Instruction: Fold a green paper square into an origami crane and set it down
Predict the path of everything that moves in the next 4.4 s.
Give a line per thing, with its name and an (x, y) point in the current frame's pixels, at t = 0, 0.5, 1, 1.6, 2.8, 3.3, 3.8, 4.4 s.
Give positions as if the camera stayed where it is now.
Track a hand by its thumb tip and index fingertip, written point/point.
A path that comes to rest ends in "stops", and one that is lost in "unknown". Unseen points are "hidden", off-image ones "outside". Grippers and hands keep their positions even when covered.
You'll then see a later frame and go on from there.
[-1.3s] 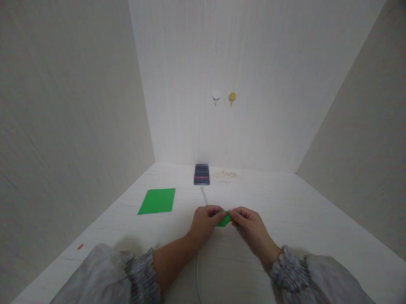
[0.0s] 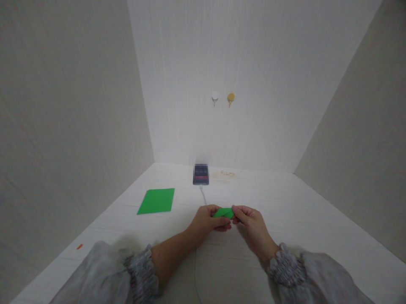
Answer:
folded green origami paper: (224, 214) (224, 214) (225, 216) (225, 221) (229, 219) (231, 237) stops
left hand: (231, 219)/(228, 216) (232, 225)/(227, 216) (230, 215)/(228, 218) (229, 222)/(227, 222) (214, 216)/(216, 214) (224, 241)/(233, 240) (226, 242)/(234, 242) (223, 245)/(231, 248)
right hand: (233, 205)/(231, 216) (233, 206)/(231, 215) (232, 207)/(230, 215) (231, 209)/(232, 217) (244, 222)/(241, 227) (242, 240)/(235, 241) (232, 245)/(228, 247) (235, 235)/(235, 242)

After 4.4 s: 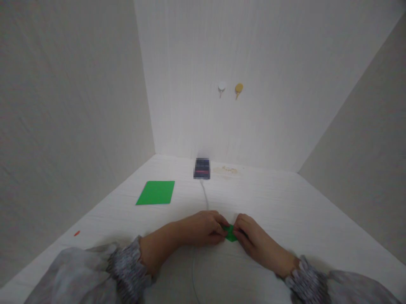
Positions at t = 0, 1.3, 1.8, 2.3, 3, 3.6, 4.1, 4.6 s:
left hand: (223, 240)/(231, 243) (223, 240)/(226, 241) (230, 240)/(228, 234) (230, 237)/(231, 236) (227, 239)/(229, 244) (229, 236)/(228, 244) (228, 240)/(232, 241) (231, 246)/(233, 236)
right hand: (236, 231)/(236, 238) (241, 231)/(236, 226) (238, 231)/(240, 236) (239, 236)/(234, 240) (232, 243)/(229, 247) (234, 235)/(233, 242) (233, 235)/(232, 238) (234, 233)/(232, 236)

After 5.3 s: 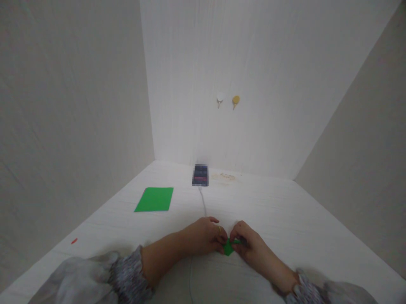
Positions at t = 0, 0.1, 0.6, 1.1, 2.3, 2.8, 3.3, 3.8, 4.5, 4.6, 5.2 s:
left hand: (225, 254)/(229, 248) (225, 254)/(229, 248) (227, 250)/(234, 241) (227, 250)/(233, 237) (227, 250)/(227, 243) (224, 252)/(230, 250) (225, 250)/(228, 250) (223, 250)/(228, 246) stops
right hand: (237, 245)/(231, 242) (237, 245)/(231, 239) (239, 248)/(234, 245) (239, 251)/(233, 244) (236, 249)/(231, 248) (238, 247)/(232, 255) (232, 253)/(228, 258) (231, 255)/(228, 258) (232, 245)/(229, 251) stops

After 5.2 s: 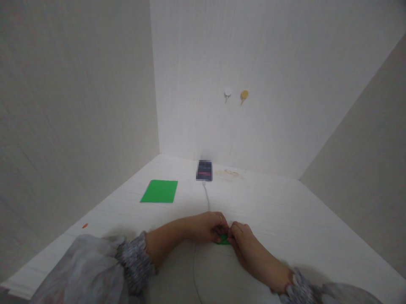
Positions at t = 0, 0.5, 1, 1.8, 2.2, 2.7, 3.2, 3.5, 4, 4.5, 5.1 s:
left hand: (219, 244)/(228, 238) (219, 244)/(228, 237) (223, 240)/(228, 237) (225, 247)/(228, 237) (224, 247)/(227, 238) (226, 247)/(226, 235) (225, 248)/(226, 234) (225, 246)/(227, 235) (224, 249)/(226, 234) (222, 249)/(226, 233) (222, 236)/(227, 241)
right hand: (233, 237)/(229, 242) (231, 238)/(228, 242) (230, 237)/(228, 242) (232, 238)/(228, 243) (233, 238)/(228, 242) (232, 238)/(228, 241) (233, 242)/(231, 240) (234, 241)/(229, 240) (233, 240)/(231, 239) (241, 244)/(234, 239) (235, 244)/(234, 253)

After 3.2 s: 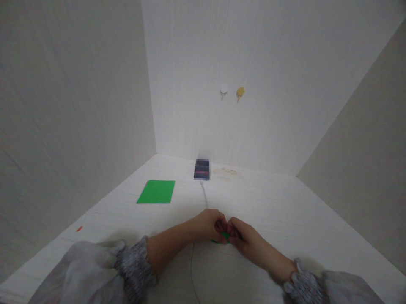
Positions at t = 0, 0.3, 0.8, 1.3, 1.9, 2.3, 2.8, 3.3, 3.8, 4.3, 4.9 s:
left hand: (226, 246)/(226, 232) (226, 244)/(227, 233) (225, 247)/(226, 232) (223, 247)/(226, 231) (222, 234)/(228, 239) (221, 238)/(229, 241) (224, 240)/(231, 244) (223, 238)/(227, 240) (224, 238)/(229, 241) (225, 238)/(228, 242) (220, 235)/(226, 244)
right hand: (233, 240)/(231, 238) (234, 238)/(229, 237) (233, 238)/(231, 237) (241, 241)/(234, 236) (236, 241)/(234, 250) (236, 245)/(227, 245) (234, 238)/(231, 242) (233, 234)/(228, 240) (233, 240)/(229, 242) (232, 235)/(231, 239) (235, 231)/(235, 237)

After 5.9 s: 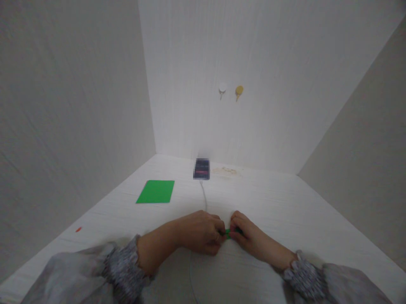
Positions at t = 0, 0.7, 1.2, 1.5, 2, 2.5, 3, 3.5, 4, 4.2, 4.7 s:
folded green origami paper: (228, 233) (228, 233) (228, 233) (228, 232) (233, 228) (231, 232) (231, 232) (230, 234) (233, 233) (233, 232) (230, 222)
left hand: (218, 247)/(219, 246) (222, 244)/(220, 245) (221, 245)/(219, 244) (223, 250)/(219, 243) (223, 251)/(219, 244) (220, 250)/(221, 245) (221, 247)/(220, 244) (222, 249)/(220, 245) (222, 243)/(222, 248) (224, 240)/(225, 242) (233, 225)/(224, 208)
right hand: (232, 232)/(233, 235) (234, 231)/(231, 234) (234, 230)/(230, 233) (234, 230)/(230, 233) (230, 230)/(231, 229) (242, 233)/(238, 231) (242, 234)/(236, 229) (234, 226)/(230, 231) (241, 234)/(238, 230) (239, 236)/(237, 230) (235, 214)/(237, 203)

